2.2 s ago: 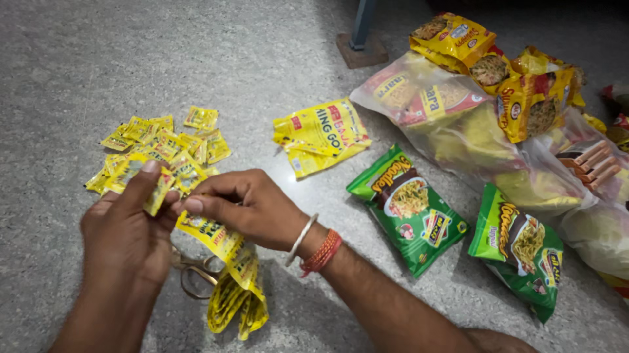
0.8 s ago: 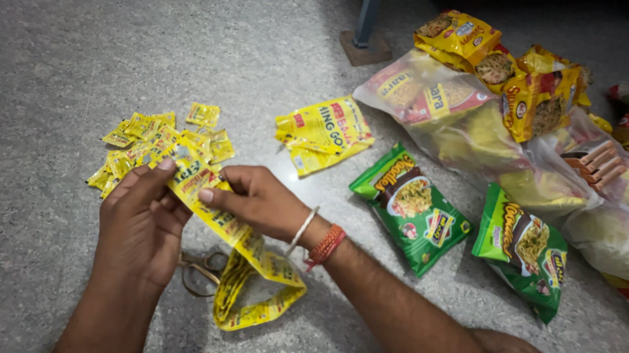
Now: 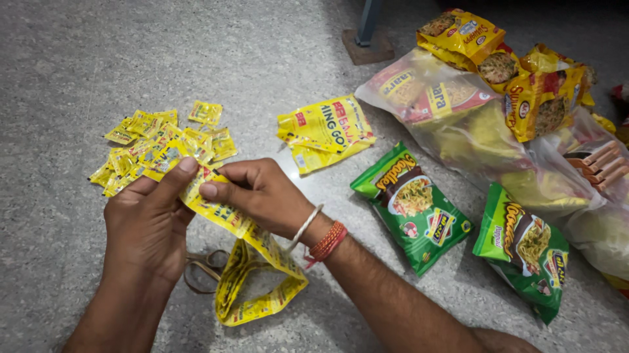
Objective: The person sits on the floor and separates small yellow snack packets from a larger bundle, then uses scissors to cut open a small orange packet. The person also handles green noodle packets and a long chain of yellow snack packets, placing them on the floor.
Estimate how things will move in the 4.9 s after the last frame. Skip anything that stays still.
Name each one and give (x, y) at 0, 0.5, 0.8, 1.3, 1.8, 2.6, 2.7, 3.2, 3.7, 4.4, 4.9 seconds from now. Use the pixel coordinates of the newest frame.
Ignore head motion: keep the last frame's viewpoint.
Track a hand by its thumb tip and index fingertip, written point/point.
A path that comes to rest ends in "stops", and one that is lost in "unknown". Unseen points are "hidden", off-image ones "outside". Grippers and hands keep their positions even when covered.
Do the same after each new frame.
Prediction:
long strip of yellow snack packets: (246, 237) (246, 239) (247, 239) (248, 240) (248, 243) (250, 245) (252, 245) (255, 242) (246, 235) (240, 243) (239, 249)
small yellow snack packet: (172, 167) (168, 167) (162, 170) (168, 173) (170, 178) (165, 184) (171, 192) (208, 122) stops
small yellow snack packet: hidden hidden hidden hidden hidden hidden hidden hidden (187, 158) (174, 165) (146, 165)
left hand: (183, 166)/(181, 163) (182, 164)/(176, 164) (179, 167)/(173, 164) (180, 168)/(170, 175) (181, 169)/(174, 168) (162, 177)/(158, 182) (173, 181)/(172, 185) (189, 166)/(204, 171) (182, 168)/(182, 173) (186, 166)/(185, 169) (164, 162)/(159, 168)
right hand: (205, 190)/(215, 206) (200, 193)/(210, 205) (199, 193)/(205, 191) (201, 194)/(208, 189) (201, 196)/(211, 186) (203, 194)/(213, 194) (204, 196)/(217, 198) (216, 176)/(220, 178) (218, 173)/(227, 189) (203, 192)/(216, 205) (199, 190)/(209, 193)

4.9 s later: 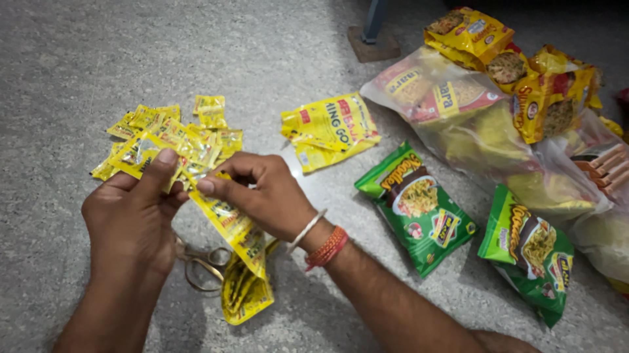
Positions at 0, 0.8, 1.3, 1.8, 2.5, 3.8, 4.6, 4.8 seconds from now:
long strip of yellow snack packets: (242, 247) (246, 239) (235, 241) (232, 269) (242, 266) (247, 242) (243, 251) (242, 248)
small yellow snack packet: (149, 160) (212, 139) stops
small yellow snack packet: hidden hidden (209, 164) (202, 197) (207, 206) (245, 124) stops
small yellow snack packet: hidden hidden hidden hidden hidden (225, 186) (198, 197) (195, 192)
left hand: (168, 157)/(163, 164) (216, 170)/(232, 177) (207, 169)/(202, 175) (215, 194)/(221, 186) (205, 191)/(212, 185) (231, 200)/(236, 197) (217, 196)/(223, 190) (215, 195)/(216, 191)
right hand: (203, 186)/(212, 189) (226, 165)/(228, 169) (222, 184)/(231, 202) (228, 225)/(244, 249) (236, 215)/(243, 223) (246, 204)/(243, 200) (230, 219)/(238, 239) (228, 216)/(245, 238)

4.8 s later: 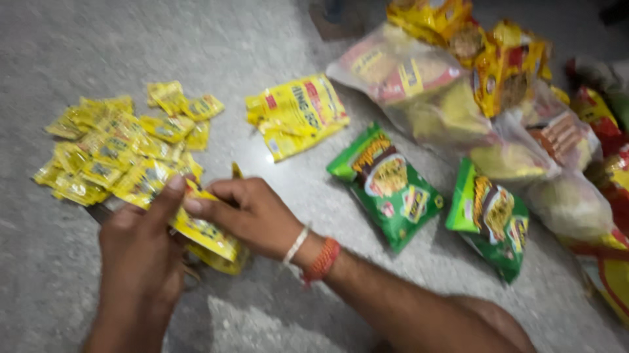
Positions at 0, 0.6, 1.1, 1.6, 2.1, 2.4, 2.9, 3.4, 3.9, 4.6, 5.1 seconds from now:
long strip of yellow snack packets: (211, 237) (207, 236) (204, 233) (210, 233) (221, 219) (203, 220) (206, 235) (201, 235) (204, 235) (200, 244) (220, 207)
small yellow snack packet: (152, 184) (154, 195) (149, 189) (137, 186) (136, 147) stops
small yellow snack packet: hidden hidden hidden hidden (205, 187) (175, 174) (154, 179) (144, 185) (155, 192) (136, 176) (122, 164)
left hand: (176, 185)/(178, 182) (171, 188)/(172, 182) (163, 188)/(172, 188) (151, 188)/(159, 192) (206, 199)/(197, 194) (162, 185)/(161, 187) (166, 184)/(173, 181) (162, 184)/(165, 180) (163, 186)/(168, 186) (36, 177)/(99, 166) (208, 207)/(203, 207)
right hand: (191, 205)/(214, 227) (186, 209)/(195, 226) (184, 206)/(188, 213) (194, 204)/(202, 211) (210, 178)/(203, 182) (193, 201)/(192, 206) (188, 212)/(211, 232) (184, 214)/(182, 210) (186, 220)/(190, 214) (178, 230)/(188, 230) (215, 174)/(210, 174)

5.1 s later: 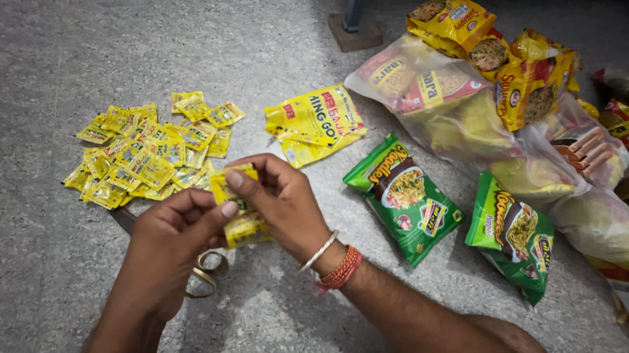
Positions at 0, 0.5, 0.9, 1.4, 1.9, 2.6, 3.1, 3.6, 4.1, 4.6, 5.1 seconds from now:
long strip of yellow snack packets: (241, 211) (225, 241) (227, 244) (228, 246) (233, 229) (219, 219) (233, 232) (232, 240) (226, 237) (231, 230) (216, 226)
small yellow snack packet: (234, 183) (184, 189) (173, 196) (160, 199) (156, 132) (156, 132) (156, 132) (156, 132) (156, 132) hidden hidden
small yellow snack packet: hidden hidden hidden hidden hidden (193, 181) (178, 196) (174, 197) (153, 201) (162, 141) (162, 141)
left hand: (228, 210)/(223, 210) (191, 188)/(198, 184) (192, 189)/(190, 174) (180, 191)/(178, 185) (191, 181)/(206, 179) (188, 185)/(183, 188) (185, 186)/(189, 185) (179, 186)/(179, 189) (160, 191)/(159, 200) (154, 184)/(174, 181) (184, 192)/(184, 183)
right hand: (238, 178)/(233, 177) (211, 216)/(215, 225) (204, 221)/(230, 239) (209, 222)/(202, 228) (220, 199)/(214, 200) (213, 207)/(225, 225) (209, 208)/(243, 232) (207, 212)/(233, 233) (208, 214)/(235, 231) (217, 200)/(236, 219) (215, 210)/(217, 209)

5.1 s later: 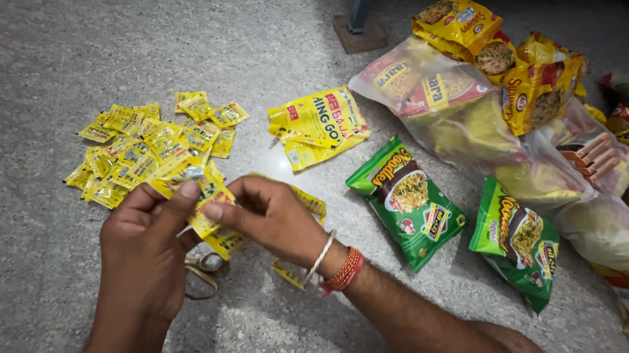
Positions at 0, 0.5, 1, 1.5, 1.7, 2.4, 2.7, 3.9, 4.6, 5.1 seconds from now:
long strip of yellow snack packets: (218, 227) (230, 241) (229, 241) (231, 246) (234, 235) (229, 245) (227, 245) (225, 249) (227, 242) (241, 224)
small yellow snack packet: (185, 181) (174, 194) (165, 200) (157, 149) (168, 156) (168, 156) (168, 156) (168, 156) hidden hidden
small yellow snack packet: hidden hidden hidden hidden hidden (189, 189) (177, 191) (144, 201) (158, 150) (227, 155)
left hand: (187, 193)/(186, 185) (195, 186)/(195, 181) (181, 187)/(182, 185) (138, 187)/(145, 177) (171, 185)/(188, 175) (195, 188)/(198, 182) (187, 191)/(188, 186) (145, 189)/(148, 197) (92, 179)/(108, 150) (226, 206)/(220, 196)
right hand: (217, 212)/(220, 210) (212, 214)/(225, 232) (211, 219)/(210, 223) (214, 221)/(216, 226) (220, 204)/(214, 202) (212, 219)/(223, 235) (210, 221)/(228, 241) (204, 231)/(211, 228) (208, 219)/(215, 219) (230, 190)/(227, 179)

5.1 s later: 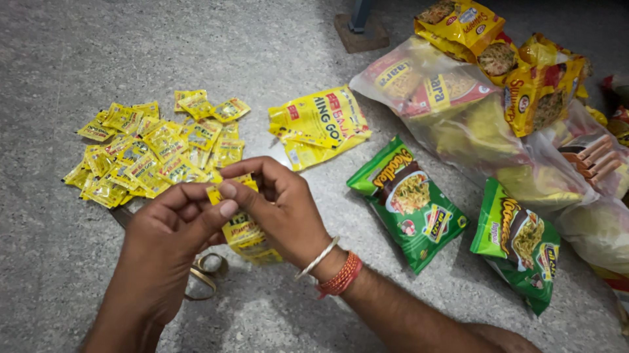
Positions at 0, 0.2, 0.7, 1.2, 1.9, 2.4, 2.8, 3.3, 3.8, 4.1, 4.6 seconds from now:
long strip of yellow snack packets: (242, 224) (218, 213) (219, 247) (224, 255) (233, 225) (216, 224) (224, 241) (226, 238) (232, 228) (233, 225) (234, 221)
small yellow snack packet: (233, 194) (196, 182) (176, 190) (160, 198) (182, 120) stops
small yellow snack packet: hidden hidden hidden hidden hidden (180, 184) (172, 196) (169, 200) (168, 203) (171, 207) (173, 206)
left hand: (226, 206)/(221, 196) (182, 194)/(174, 191) (188, 192)/(194, 184) (176, 194)/(175, 188) (191, 191)/(209, 189) (174, 188)/(170, 189) (189, 189)/(189, 177) (183, 187)/(181, 174) (178, 188)/(175, 179) (178, 190)/(176, 181) (177, 190)/(179, 186)
right hand: (231, 189)/(228, 178) (226, 193)/(220, 202) (206, 222)/(225, 241) (202, 228)/(209, 240) (226, 193)/(226, 205) (206, 218)/(207, 224) (209, 224)/(216, 240) (210, 216)/(212, 223) (206, 230)/(209, 217) (210, 231)/(220, 219) (209, 228)/(219, 211)

